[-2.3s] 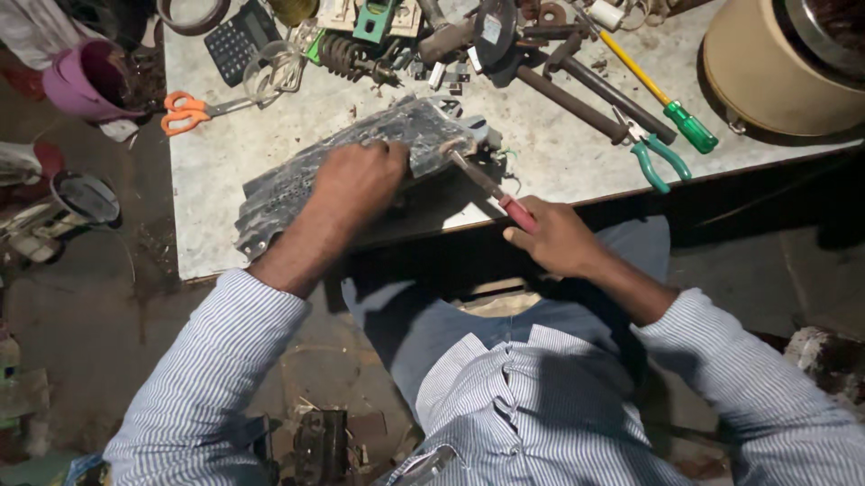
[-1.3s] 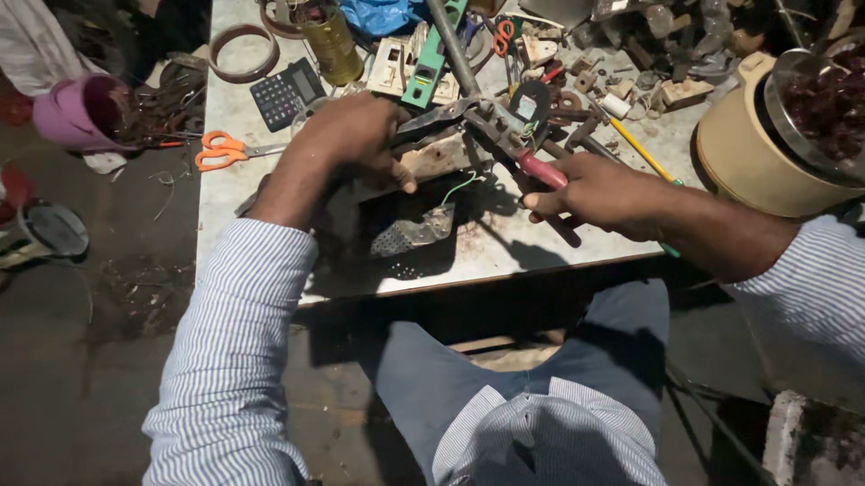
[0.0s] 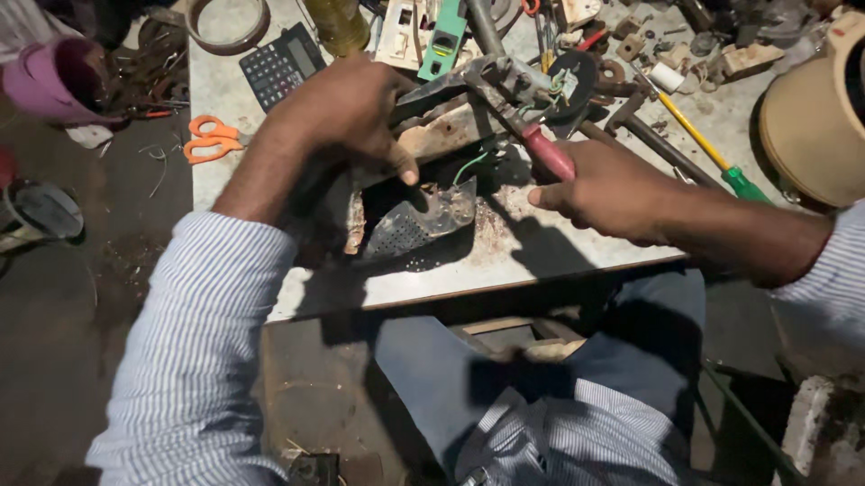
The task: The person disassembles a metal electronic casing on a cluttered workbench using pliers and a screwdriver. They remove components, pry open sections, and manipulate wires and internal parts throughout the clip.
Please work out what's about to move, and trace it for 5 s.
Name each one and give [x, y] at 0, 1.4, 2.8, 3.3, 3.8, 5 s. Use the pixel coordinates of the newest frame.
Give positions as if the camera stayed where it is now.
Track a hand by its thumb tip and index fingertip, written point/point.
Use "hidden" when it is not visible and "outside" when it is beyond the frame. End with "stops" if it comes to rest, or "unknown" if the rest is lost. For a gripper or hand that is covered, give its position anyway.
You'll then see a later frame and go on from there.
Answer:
dark metal electronic casing: [399, 169] [412, 150] [409, 159] [412, 170] [408, 172] [435, 188]
red-handled pliers: [530, 135] [576, 104] [567, 110] [572, 105] [574, 130] [652, 222]
left hand: [404, 178]/[405, 102] [400, 144]/[396, 106] [410, 156]/[393, 102] [410, 152]/[404, 112] [409, 154]/[413, 104] [461, 160]/[415, 138]
right hand: [532, 198]/[546, 196] [568, 132]/[587, 151] [565, 159]/[588, 165] [579, 142]/[617, 154] [578, 182]/[607, 184] [645, 247]/[672, 215]

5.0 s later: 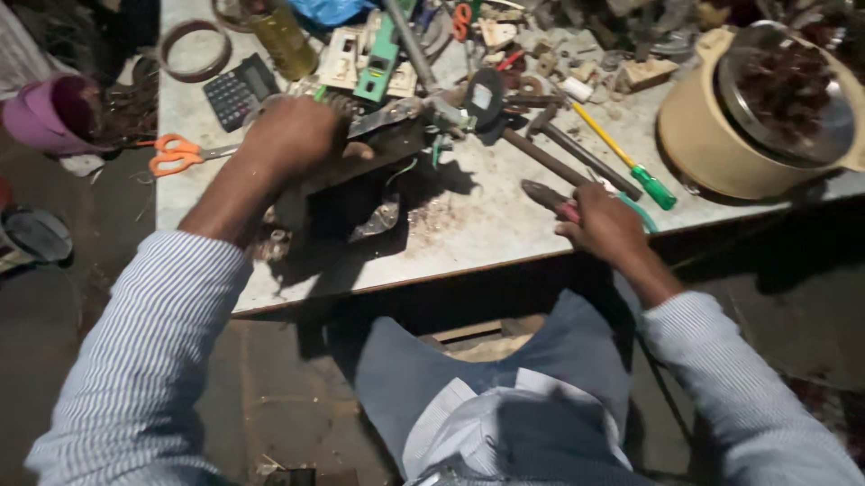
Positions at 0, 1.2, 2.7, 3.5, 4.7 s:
dark metal electronic casing: [349, 182] [359, 181] [412, 216] [434, 202] [399, 232]
red-handled pliers: [565, 208] [548, 202] stops
long yellow screwdriver with green handle: [611, 144] [611, 144] [597, 257] [620, 244] [590, 246]
left hand: [365, 156]/[329, 141] [379, 157]/[338, 150] [507, 204]/[463, 184] [512, 306]/[481, 230] [471, 228]/[486, 162]
right hand: [558, 231]/[578, 200] [618, 216]/[638, 192] [643, 316]/[641, 291] [667, 303]/[658, 275] [700, 356]/[651, 298]

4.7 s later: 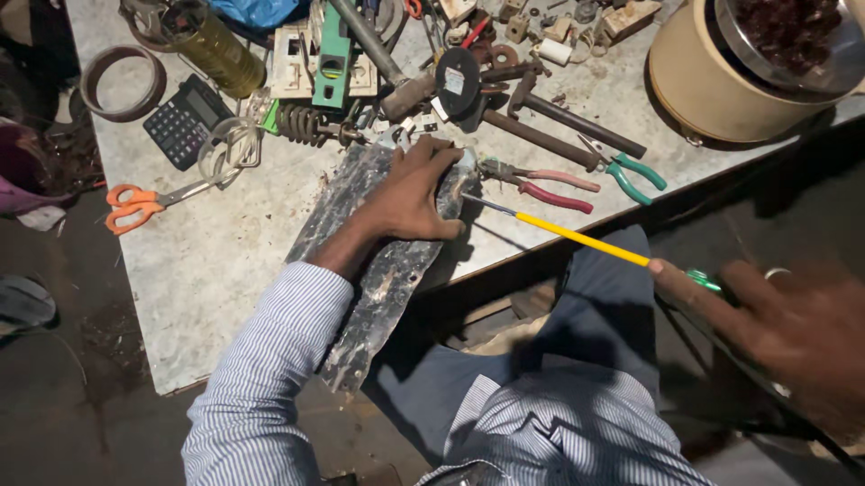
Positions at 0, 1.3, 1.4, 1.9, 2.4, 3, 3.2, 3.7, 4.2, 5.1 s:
long yellow screwdriver with green handle: [595, 243] [588, 267] [597, 264] [588, 268] [592, 259] [600, 256] [593, 259] [598, 253] [597, 244] [606, 246]
right hand: [726, 335]/[664, 279] [658, 311]/[651, 297] [660, 318]/[652, 280] [662, 297]/[651, 308] [664, 310]/[665, 275] [673, 308]/[674, 268] [670, 301]/[675, 299] [679, 312]/[677, 278] [670, 296]/[668, 256] [614, 262]/[623, 240]

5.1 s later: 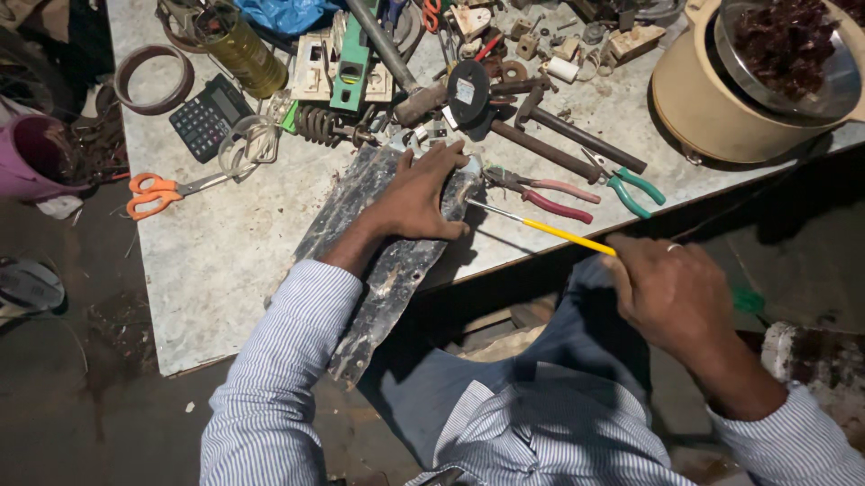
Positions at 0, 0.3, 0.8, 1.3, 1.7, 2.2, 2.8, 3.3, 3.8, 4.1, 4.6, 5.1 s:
dark metal electronic casing: [383, 254] [385, 255] [392, 258] [387, 230] [396, 215] [396, 215] [396, 215] [378, 224] [368, 222] [349, 215] [304, 187] [296, 186]
long yellow screwdriver with green handle: [605, 250] [603, 253] [605, 245] [599, 248] [628, 223] [640, 130] [624, 121] stops
left hand: [458, 236]/[462, 158] [460, 233]/[467, 156] [474, 222]/[479, 156] [489, 185]/[477, 186] [509, 153]/[513, 143] [521, 95]/[522, 73] [445, 294]/[410, 249] [446, 214]/[436, 186] [412, 204]/[409, 175] [374, 190]/[372, 160] [296, 140]/[288, 131] [290, 106]/[264, 111]
right hand: [614, 267]/[623, 246] [601, 263]/[612, 242] [593, 247]/[606, 237] [594, 255]/[604, 246] [624, 232]/[631, 220] [636, 135]/[627, 127] [612, 148]/[616, 137] [615, 171]/[625, 151] [614, 172]/[635, 148] [498, 183]/[513, 123] [363, 156]/[380, 95] [349, 153]/[369, 105]

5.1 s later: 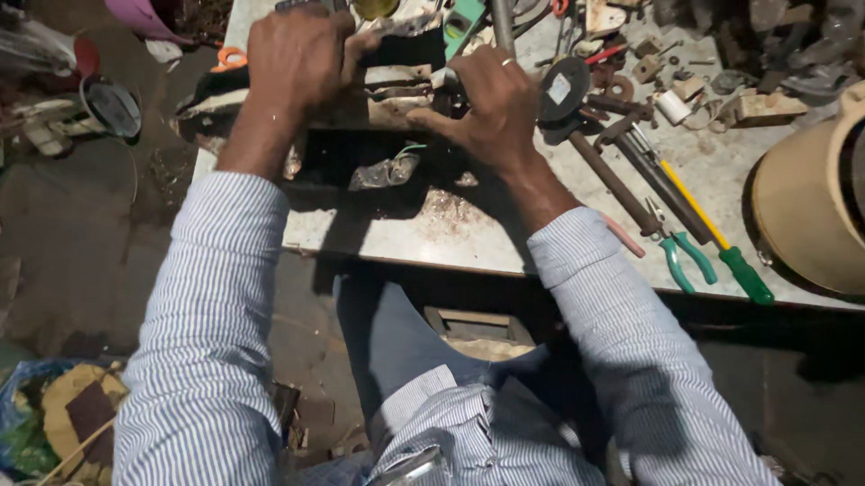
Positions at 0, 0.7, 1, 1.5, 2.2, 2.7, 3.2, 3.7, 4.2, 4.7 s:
dark metal electronic casing: [349, 119] [357, 108] [356, 95] [356, 96] [360, 109] [413, 154] [405, 159] [364, 162] [380, 158] [395, 153]
left hand: [375, 37]/[348, 30] [373, 22]/[356, 14] [373, 16]/[351, 20] [382, 25]/[353, 28] [231, 159]/[162, 113] [278, 233]/[273, 203] [311, 279]/[309, 251] [316, 298]/[304, 277] [355, 281]/[348, 266] [429, 276]/[417, 257]
right hand: [410, 113]/[452, 72] [414, 111]/[455, 69] [423, 83]/[463, 40] [465, 41]/[482, 45] [477, 51]/[484, 57] [528, 107]/[528, 107] [537, 117]/[528, 106] [464, 91]/[456, 76] [494, 74]/[484, 51] [618, 174]/[626, 150]

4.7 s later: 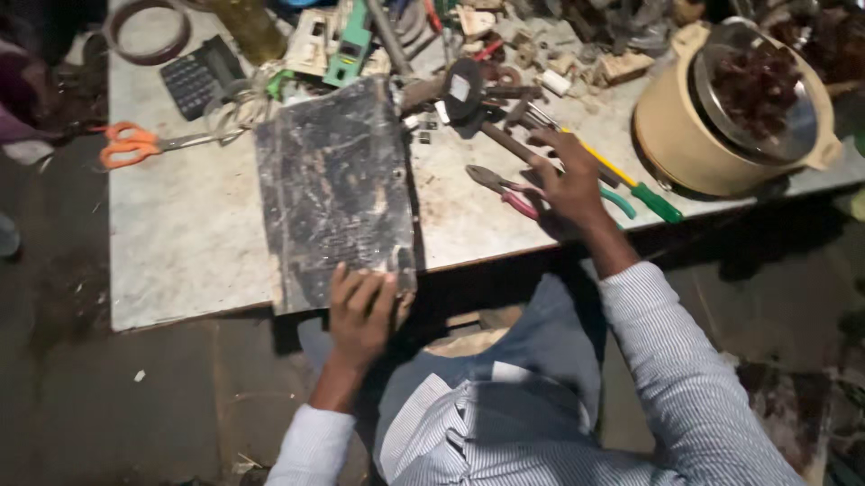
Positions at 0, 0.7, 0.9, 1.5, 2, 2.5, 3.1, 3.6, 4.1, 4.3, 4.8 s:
dark metal electronic casing: [338, 192] [365, 182] [364, 183] [351, 185] [347, 187] [348, 192] [365, 194] [367, 199] stops
long yellow screwdriver with green handle: [611, 166] [626, 160] [637, 177] [577, 283] [587, 285] [595, 270] [628, 287] [638, 311] [609, 311] [611, 314] [627, 310]
left hand: [406, 294]/[392, 278] [437, 277]/[397, 238] [444, 276]/[398, 228] [434, 268]/[394, 220] [437, 267]/[394, 222] [337, 216]/[282, 183] [349, 207]/[291, 177] [353, 213]/[293, 180] [359, 218]/[296, 183] [360, 217]/[296, 181] [354, 213]/[301, 178]
right hand: [537, 159]/[538, 138] [664, 202]/[678, 197] [690, 229]/[694, 218] [694, 333]/[645, 282] [703, 340]/[653, 283] [685, 278]/[670, 254] [732, 302]/[711, 283] [747, 357]/[739, 333] [728, 358]/[687, 316] [747, 362]/[693, 314] [723, 319]/[715, 290]

